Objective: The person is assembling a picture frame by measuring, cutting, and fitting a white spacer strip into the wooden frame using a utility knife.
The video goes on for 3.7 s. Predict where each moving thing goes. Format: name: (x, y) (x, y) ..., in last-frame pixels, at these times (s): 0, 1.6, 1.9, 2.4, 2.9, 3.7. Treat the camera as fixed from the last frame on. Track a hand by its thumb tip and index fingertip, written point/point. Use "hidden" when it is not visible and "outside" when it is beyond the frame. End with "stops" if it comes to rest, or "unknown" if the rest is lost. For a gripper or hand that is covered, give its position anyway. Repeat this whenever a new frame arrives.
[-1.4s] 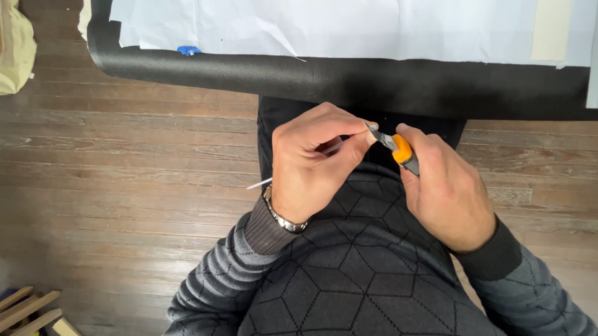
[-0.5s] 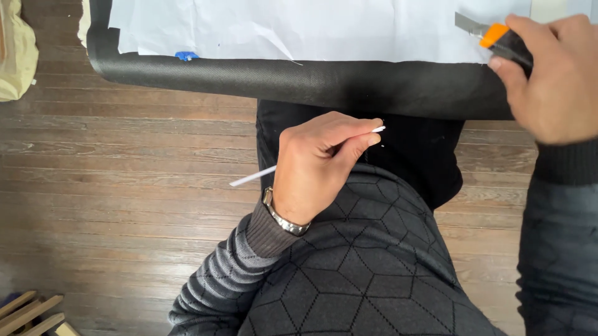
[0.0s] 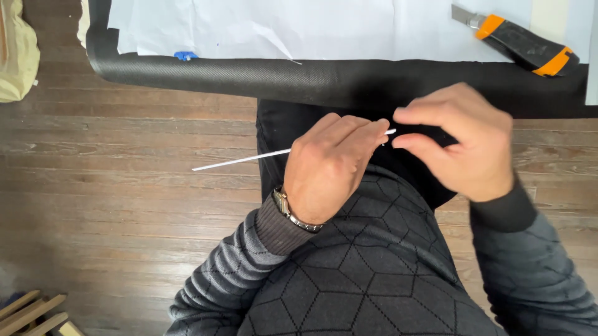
thin white spacer strip: (292, 151) (76, 150) (103, 145) (118, 137) (157, 114) (173, 104)
thin clear backing film: hidden (417, 150) (460, 152) (539, 157) (513, 145) (470, 126)
left hand: (380, 139)/(384, 119) (42, 148)/(70, 124) (63, 157)/(97, 139) (87, 147)/(128, 145) (146, 101)/(156, 96) (169, 89)/(173, 80)
right hand: (392, 133)/(404, 110) (457, 163)/(451, 142) (537, 181)/(559, 182) (553, 157)/(539, 166) (517, 194)/(506, 170) (492, 169)/(499, 162)

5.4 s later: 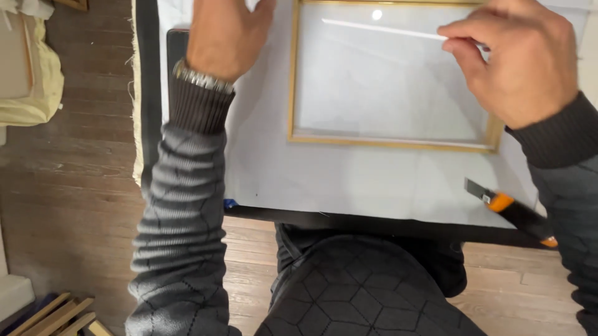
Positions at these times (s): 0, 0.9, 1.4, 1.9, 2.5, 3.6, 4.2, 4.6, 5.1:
orange and black utility knife: (517, 214) (517, 214) (517, 214) (517, 214) (517, 214) (517, 214) (517, 214) (516, 188) (475, 296)
thin white spacer strip: (411, 34) outside (400, 4) outside (378, 11) hidden hidden hidden hidden
thin white spacer strip: (392, 138) (392, 138) (392, 138) (392, 138) (375, 142) (413, 255) (336, 298) (368, 285) (342, 292)
left hand: outside outside outside outside (264, 79)/(266, 71) (298, 256)/(306, 244) (401, 298)/(407, 278) (396, 286)/(402, 277) (406, 296)/(408, 280)
right hand: (454, 43)/(454, 35) outside (496, 8)/outside (514, 9)/(531, 10) (472, 160)/(475, 143) (529, 265)/(526, 267) (413, 285)/(416, 281) (501, 191)/(517, 181) (447, 266)/(442, 262)

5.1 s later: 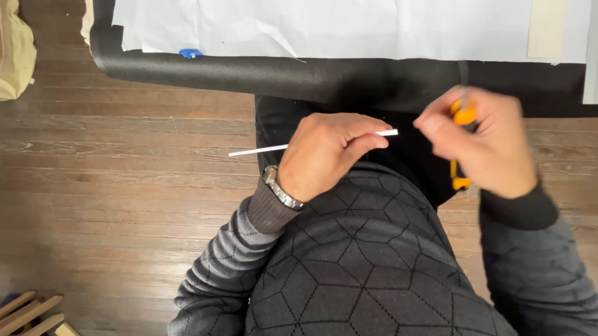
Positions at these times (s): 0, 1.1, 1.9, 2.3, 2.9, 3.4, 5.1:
orange and black utility knife: (462, 135) (432, 148) (427, 154) (428, 154) (427, 158) (437, 157) (583, 212)
thin white spacer strip: (313, 144) (315, 154) (317, 153) (315, 152) (325, 150) (328, 154) hidden
left hand: (384, 142)/(387, 127) (372, 142)/(377, 131) (377, 143)/(380, 131) (376, 142)/(380, 132) (380, 140)/(382, 129) (379, 145)/(386, 119) unknown
right hand: (430, 115)/(426, 118) (423, 121)/(410, 93) (396, 141)/(400, 143) (396, 141)/(399, 143) (394, 146)/(401, 148) (397, 148)/(396, 135) (574, 161)/(573, 175)

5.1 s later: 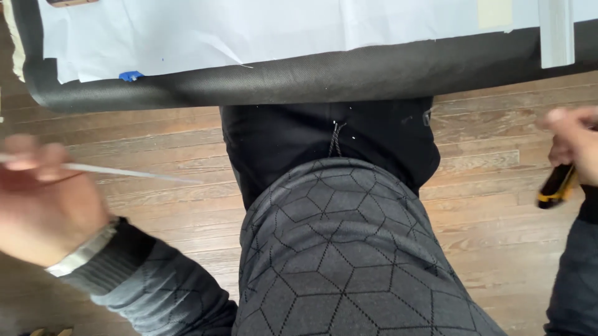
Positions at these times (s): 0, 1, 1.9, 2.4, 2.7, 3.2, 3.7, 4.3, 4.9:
orange and black utility knife: (566, 170) (500, 129) (441, 139) (434, 152) (426, 146) (411, 148) (441, 152) (443, 152) (501, 176)
thin white spacer strip: hidden (229, 132) (272, 130) (309, 141) (311, 141) (306, 132) (307, 134) (319, 128) (281, 133)
thin clear backing film: hidden hidden hidden hidden hidden hidden hidden (402, 127) (422, 134)
right hand: (551, 120)/(552, 135) (487, 87)/(433, 83) (450, 92)/(385, 122) (479, 127)/(392, 133) (464, 123)/(380, 108) (441, 137)/(358, 84) (525, 115)/(393, 86) (534, 108)/(401, 93) (569, 119)/(471, 115)

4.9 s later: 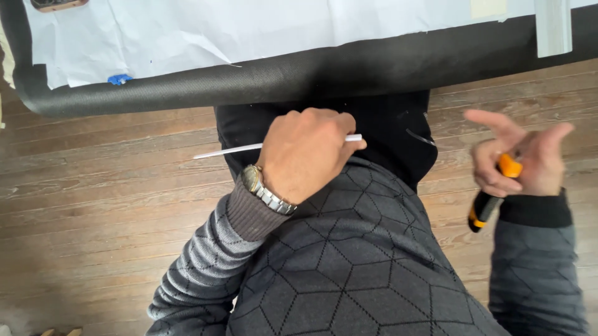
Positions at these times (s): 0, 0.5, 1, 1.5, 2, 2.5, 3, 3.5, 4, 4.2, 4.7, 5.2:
orange and black utility knife: (501, 179) (433, 163) (428, 158) (426, 158) (422, 163) (513, 186) (442, 188) (419, 145) (405, 143) (397, 141) (380, 145) (450, 123)
thin white spacer strip: (276, 146) (326, 153) (325, 149) (318, 148) (314, 142) (293, 132) (256, 143) (259, 140) (259, 145) (273, 144) (243, 160) (319, 137)
thin clear backing film: (420, 138) (412, 138) (400, 138) (384, 134) (385, 132) (353, 140) (342, 135) (342, 132) (336, 134) (340, 132) (310, 145) (282, 157)
left hand: (364, 145)/(345, 136) (404, 158)/(401, 135) (391, 148)/(386, 145) (393, 142)/(385, 131) (370, 138)/(360, 132) (334, 119)/(339, 56) (315, 125)/(324, 73) (320, 127)/(331, 69) (322, 134)/(326, 70) (332, 131)/(311, 57) (321, 121)/(312, 58) (247, 164)/(245, 146)
right hand: (569, 121)/(469, 118) (534, 105)/(409, 121) (521, 105)/(394, 107) (515, 109)/(385, 103) (508, 128)/(379, 99) (571, 141)/(522, 141) (442, 170)/(420, 168) (385, 141)/(385, 128) (374, 139)/(376, 125) (362, 139)/(366, 126) (343, 139)/(342, 132) (409, 110)/(420, 111)

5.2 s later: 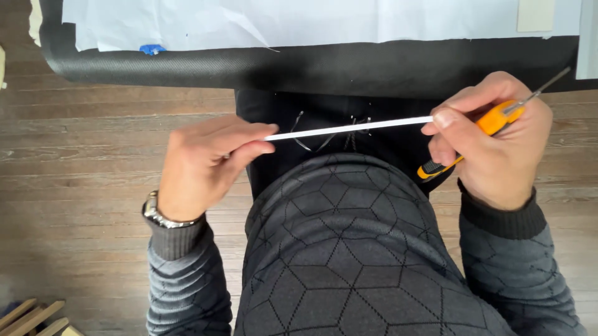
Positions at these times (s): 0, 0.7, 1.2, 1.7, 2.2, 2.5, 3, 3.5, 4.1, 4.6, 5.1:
orange and black utility knife: (486, 128) (416, 143) (412, 161) (408, 185) (408, 186) (407, 187) (407, 188) (407, 186) (405, 184) (404, 167) (417, 157)
thin white spacer strip: (349, 128) (284, 152) (289, 145) (286, 140) (284, 138) (284, 138) (278, 136) (277, 137) (278, 137) (279, 162) (303, 139)
left hand: (272, 147)/(272, 128) (339, 142)/(351, 117) (347, 156)/(353, 145) (355, 174)/(358, 156) (354, 179)/(356, 159) (354, 179)/(357, 160) (349, 175)/(355, 163) (350, 172)/(357, 163) (355, 177)/(357, 160) (354, 158)/(357, 148) (343, 135)/(343, 134)
right hand: (444, 111)/(457, 112) (398, 134)/(399, 103) (378, 150)/(379, 142) (365, 165)/(376, 153) (367, 166)/(378, 156) (365, 167)/(378, 157) (367, 165)/(377, 155) (365, 166)/(377, 153) (362, 168)/(374, 154) (396, 146)/(390, 150) (397, 166)/(394, 133)

